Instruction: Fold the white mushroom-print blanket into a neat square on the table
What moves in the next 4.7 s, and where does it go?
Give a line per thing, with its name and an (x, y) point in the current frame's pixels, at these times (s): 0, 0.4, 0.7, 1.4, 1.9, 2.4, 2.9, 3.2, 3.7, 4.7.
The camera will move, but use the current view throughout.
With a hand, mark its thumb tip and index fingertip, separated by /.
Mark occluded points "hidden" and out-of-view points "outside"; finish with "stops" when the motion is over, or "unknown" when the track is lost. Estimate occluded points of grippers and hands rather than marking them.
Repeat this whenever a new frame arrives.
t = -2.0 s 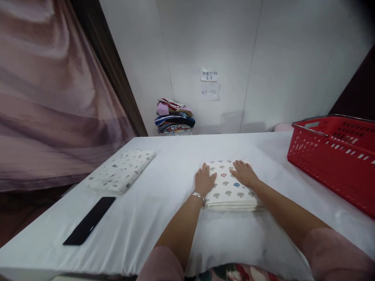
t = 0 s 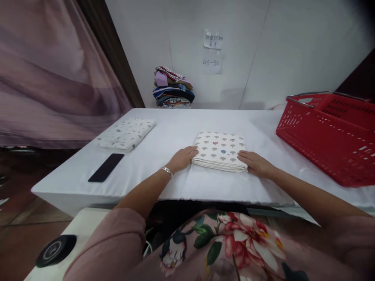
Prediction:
white mushroom-print blanket: (220, 151) (222, 149) (220, 153) (215, 165) stops
left hand: (191, 159)/(199, 153) (193, 155)/(199, 148) (189, 130)/(193, 131) (193, 143)/(191, 146) (199, 144)/(198, 139) (202, 144)/(202, 145) (200, 140)/(200, 145) (200, 141)/(199, 145) (200, 140)/(200, 142) (196, 144)/(195, 141)
right hand: (248, 167)/(237, 159) (248, 159)/(242, 150) (250, 137)/(245, 132) (230, 145)/(232, 147) (226, 145)/(225, 139) (221, 143)/(219, 144) (219, 141)/(219, 144) (218, 142)/(217, 143) (217, 141)/(218, 145) (234, 149)/(236, 155)

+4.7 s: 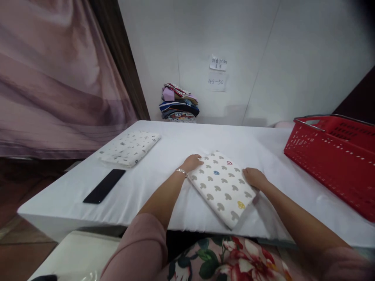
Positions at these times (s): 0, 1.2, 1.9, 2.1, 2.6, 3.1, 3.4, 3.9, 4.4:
white mushroom-print blanket: (222, 186) (221, 179) (221, 180) (221, 180) (221, 180) (222, 180) (218, 176) (211, 173) (211, 173)
left hand: (203, 162)/(201, 158) (200, 170)/(195, 162) (224, 187)/(220, 176) (214, 164)/(208, 156) (210, 164)/(204, 157) (201, 172)/(192, 169) (198, 165)/(190, 159) (206, 174)/(201, 164) (220, 185)/(217, 174)
right hand: (243, 169)/(245, 175) (238, 168)/(239, 173) (223, 169)/(224, 160) (223, 168)/(224, 160) (228, 173)/(227, 164) (244, 173)/(244, 170) (235, 176)/(236, 180) (227, 170)/(226, 162) (227, 156)/(230, 161)

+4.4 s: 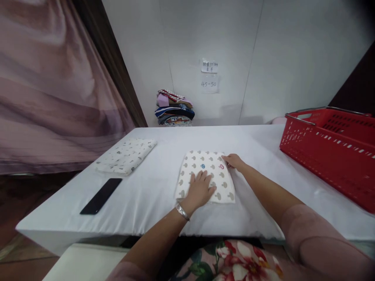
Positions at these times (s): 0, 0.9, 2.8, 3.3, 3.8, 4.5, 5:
white mushroom-print blanket: (206, 176) (206, 176) (197, 168) (195, 166) (194, 166) stops
left hand: (215, 187)/(213, 176) (232, 194)/(228, 179) (178, 164)/(173, 163) (169, 172)/(168, 169) (168, 183)/(168, 175) (165, 184)/(167, 173) (165, 180)/(167, 173)
right hand: (222, 157)/(225, 162) (219, 170)/(219, 161) (206, 168)/(214, 159) (216, 177)/(216, 169) (207, 188)/(202, 184) stops

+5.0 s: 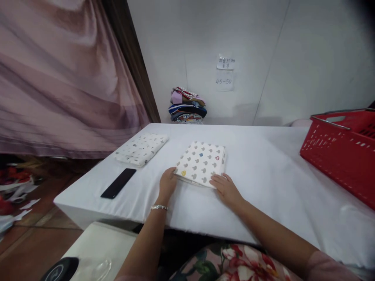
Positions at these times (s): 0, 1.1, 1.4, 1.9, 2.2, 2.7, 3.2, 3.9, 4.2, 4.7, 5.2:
left hand: (174, 175)/(177, 168) (217, 171)/(216, 173) (217, 169)/(217, 173) (218, 169)/(218, 173) (219, 170)/(218, 173) (219, 171)/(218, 171) (220, 171)/(218, 172) (220, 173)/(218, 171) (226, 174)/(218, 171) (221, 173)/(218, 171) (222, 174)/(219, 171)
right hand: (219, 187)/(209, 183) (221, 159)/(225, 165) (221, 160)/(224, 164) (224, 159)/(226, 165) (223, 164)/(226, 168) (224, 163)/(226, 167) (223, 165)/(226, 168) (224, 165)/(226, 168) (224, 162)/(225, 165) (224, 158)/(224, 158) (224, 150)/(225, 150)

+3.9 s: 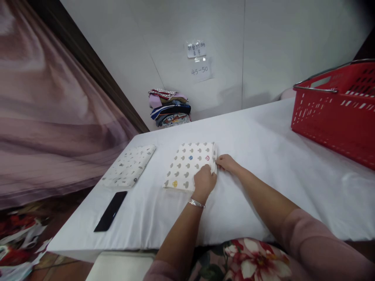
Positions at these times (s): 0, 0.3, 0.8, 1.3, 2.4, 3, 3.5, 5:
white mushroom-print blanket: (191, 165) (191, 165) (191, 165) (191, 165) (191, 165) (195, 169) (198, 171) (183, 129)
left hand: (212, 173)/(210, 171) (218, 174)/(210, 171) (213, 173)/(210, 171) (214, 174)/(210, 171) (215, 175)/(213, 172) (179, 173)/(176, 170) (175, 176)/(172, 178) (153, 152)/(148, 134)
right hand: (216, 163)/(218, 166) (214, 160)/(216, 163) (214, 155)/(213, 156) (213, 147)/(214, 147) (201, 153)/(202, 145) (202, 151)/(204, 151) (202, 155)/(203, 147) (210, 128)/(206, 112)

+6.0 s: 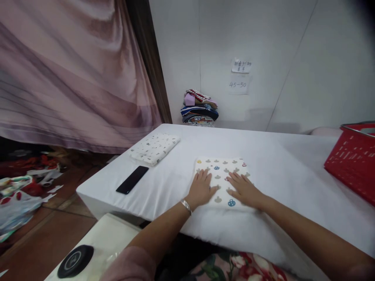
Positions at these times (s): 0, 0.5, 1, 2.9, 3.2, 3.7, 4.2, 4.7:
left hand: (218, 187)/(213, 174) (215, 169)/(209, 160) (213, 169)/(208, 162) unknown
right hand: (229, 190)/(226, 176) (226, 170)/(228, 161) (233, 167)/(235, 160) (245, 176)/(253, 171) (245, 183)/(251, 173) (238, 191)/(236, 178) (228, 169)/(231, 159) (230, 168)/(234, 161)

